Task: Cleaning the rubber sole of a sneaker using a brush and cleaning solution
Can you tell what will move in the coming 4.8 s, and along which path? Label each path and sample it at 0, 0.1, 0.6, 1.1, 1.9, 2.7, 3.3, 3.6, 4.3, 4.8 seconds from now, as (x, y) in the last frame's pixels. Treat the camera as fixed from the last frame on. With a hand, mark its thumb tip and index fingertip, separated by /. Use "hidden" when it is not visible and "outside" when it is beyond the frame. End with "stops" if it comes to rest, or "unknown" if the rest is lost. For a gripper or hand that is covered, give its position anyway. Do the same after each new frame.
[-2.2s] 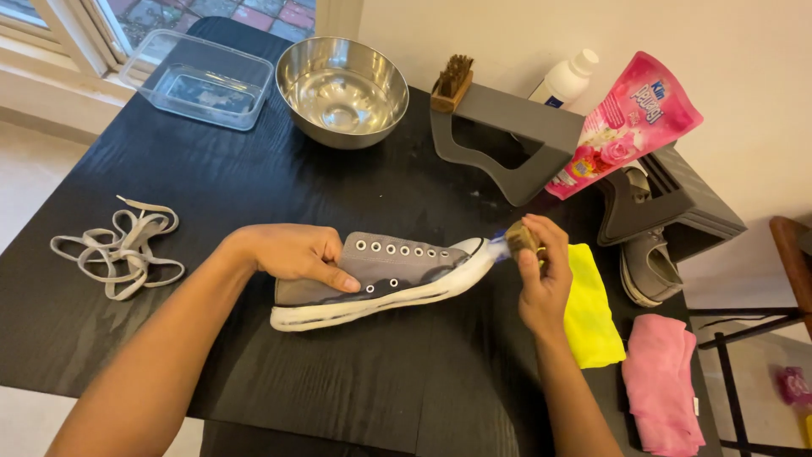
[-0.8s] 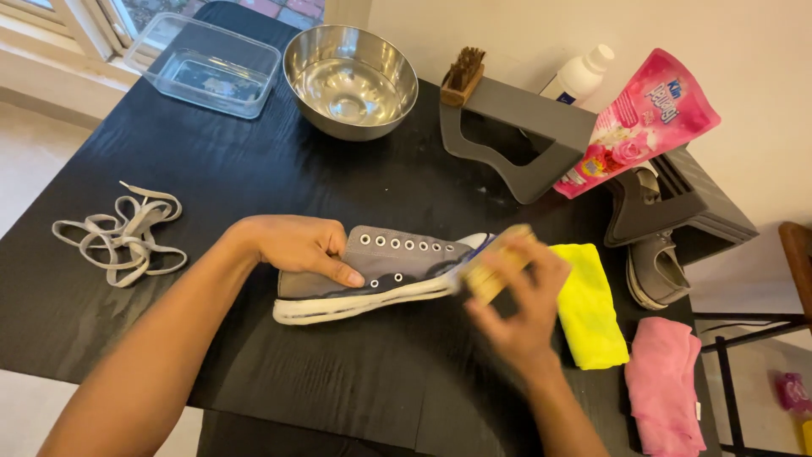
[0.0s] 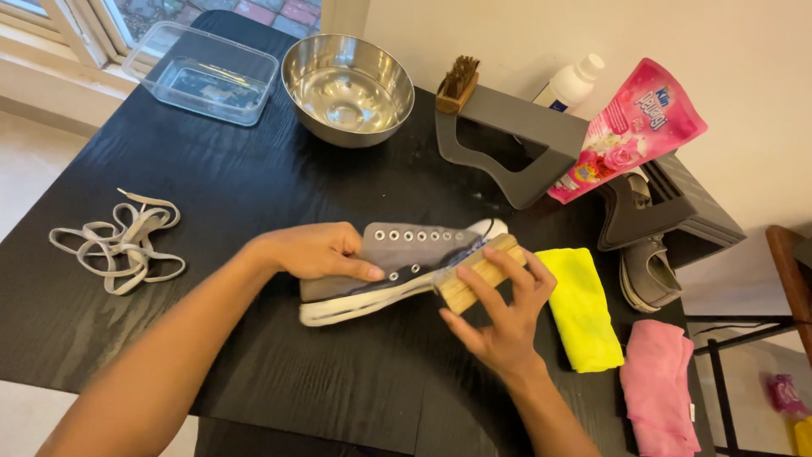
gray sneaker without laces: (400, 268) (410, 260) (414, 260) (414, 262) (410, 261) (410, 261) (409, 257) (408, 252) stops
wooden brush with blue bristles: (476, 269) (478, 258) (473, 267) (466, 262) (459, 260) (459, 258) (458, 256) (474, 253) (463, 254) (495, 245)
left hand: (377, 278)/(356, 287) (388, 270)/(363, 279) (398, 270)/(395, 274) (399, 275)/(394, 276) outside/(321, 438) unknown
right hand: (443, 308)/(463, 270) (446, 298)/(469, 264) (437, 305)/(468, 275) (430, 299)/(462, 277) (429, 296)/(451, 278) (431, 295)/(454, 276) (430, 294)/(456, 273) (440, 288)/(471, 270) (445, 284)/(449, 282) (468, 277)/(483, 268)

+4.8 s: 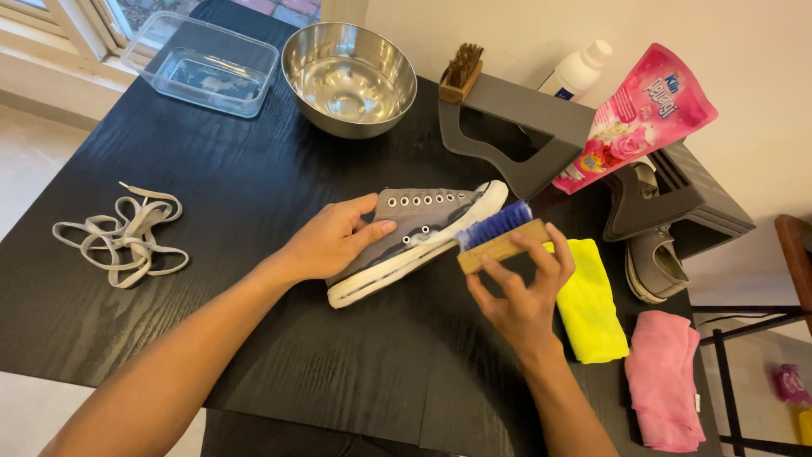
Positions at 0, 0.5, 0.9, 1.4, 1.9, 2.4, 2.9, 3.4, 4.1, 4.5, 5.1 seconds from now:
gray sneaker without laces: (411, 241) (419, 251) (419, 252) (419, 250) (416, 248) (402, 254) (397, 259) (399, 262) (398, 259) stops
wooden brush with blue bristles: (500, 239) (494, 245) (500, 247) (511, 242) (515, 242) (536, 235) (536, 235) (533, 230) (532, 234) (519, 241) (509, 249)
left hand: (392, 226)/(396, 215) (404, 240)/(390, 239) (405, 242)/(385, 241) (404, 240)/(380, 238) (401, 236)/(379, 237) (386, 253)/(355, 243) (376, 269)/(373, 248) (377, 271)/(367, 253) (379, 267)/(356, 249) stops
right hand: (473, 271)/(488, 262) (461, 281)/(489, 248) (460, 283)/(491, 253) (471, 274)/(503, 249) (479, 276)/(510, 248) (528, 252)/(550, 224) (550, 241)/(549, 219) (550, 239)/(548, 218) (545, 249)/(549, 224) (521, 268)/(540, 236) (489, 285)/(516, 249)

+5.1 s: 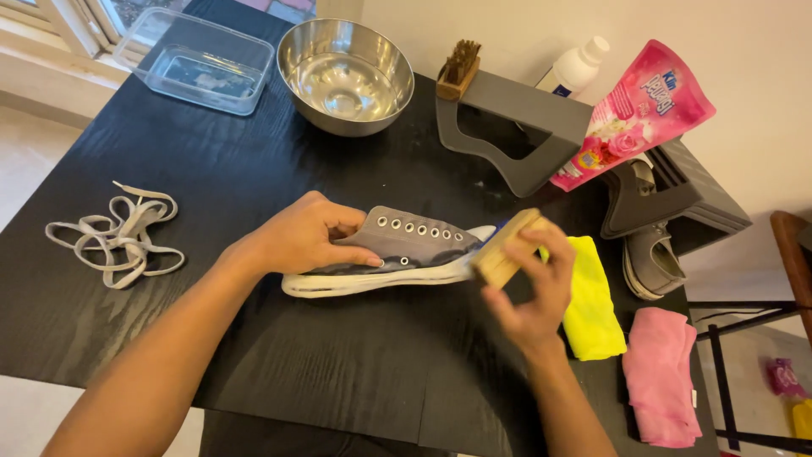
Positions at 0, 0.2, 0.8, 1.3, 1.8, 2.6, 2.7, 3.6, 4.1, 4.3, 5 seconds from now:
wooden brush with blue bristles: (506, 246) (508, 242) (499, 251) (530, 228) (524, 238) (527, 236) (533, 232) (525, 239) (532, 232) (529, 236) (528, 238)
right hand: (486, 282)/(513, 246) (493, 274)/(521, 240) (467, 286)/(500, 253) (547, 234)/(547, 215) (528, 265)/(539, 230) (521, 262)/(544, 229) (547, 244)/(552, 217) (536, 265)/(579, 221) (551, 238)/(558, 213) (561, 237)/(537, 215) (552, 252)/(535, 215)

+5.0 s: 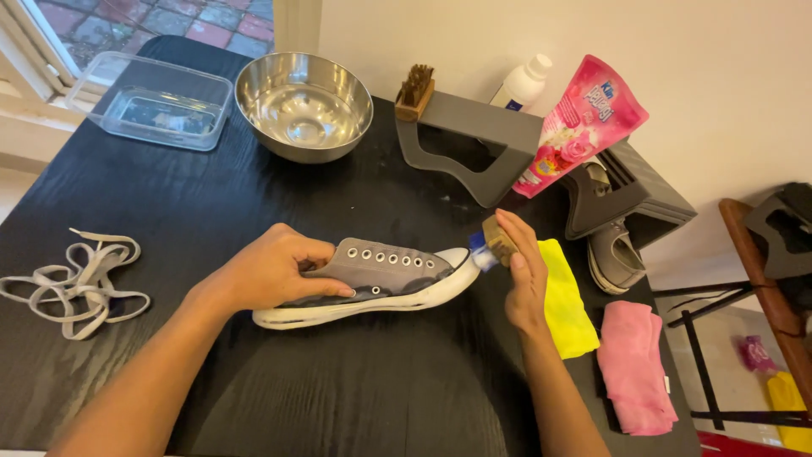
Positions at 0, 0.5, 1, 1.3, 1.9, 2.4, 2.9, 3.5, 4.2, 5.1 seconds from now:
wooden brush with blue bristles: (494, 244) (492, 243) (493, 246) (494, 244) (508, 255) (508, 271) (512, 266) (516, 257) (501, 247) (490, 252)
left hand: (347, 293)/(335, 276) (347, 292)/(327, 277) (349, 292)/(314, 278) (348, 292)/(309, 278) (348, 288)/(321, 275) (347, 287)/(327, 272) (348, 289)/(319, 276) (348, 287)/(327, 272) stops
right hand: (516, 255)/(499, 221) (504, 257)/(506, 223) (501, 261)/(505, 228) (502, 265)/(506, 230) (508, 280)/(516, 241) (512, 290)/(514, 253) (530, 260)/(513, 251) (525, 258)/(519, 241) (494, 273)/(509, 235) (482, 274)/(504, 238)

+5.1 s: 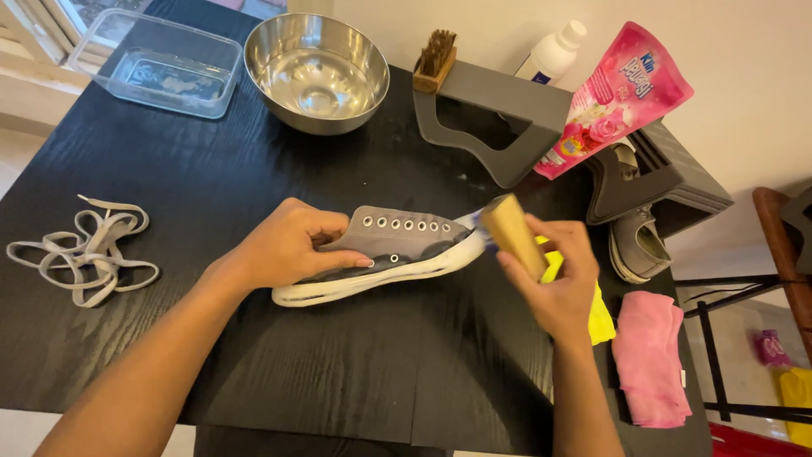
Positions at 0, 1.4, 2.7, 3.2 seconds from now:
wooden brush with blue bristles: (510, 236) (513, 238) (478, 257) (475, 251)
left hand: (364, 264)/(343, 251) (363, 265)/(338, 251) (359, 253)/(354, 238) (356, 245)/(350, 233)
right hand: (499, 258)/(526, 222) (504, 258)/(530, 221) (478, 274)/(509, 240) (474, 270)/(503, 236)

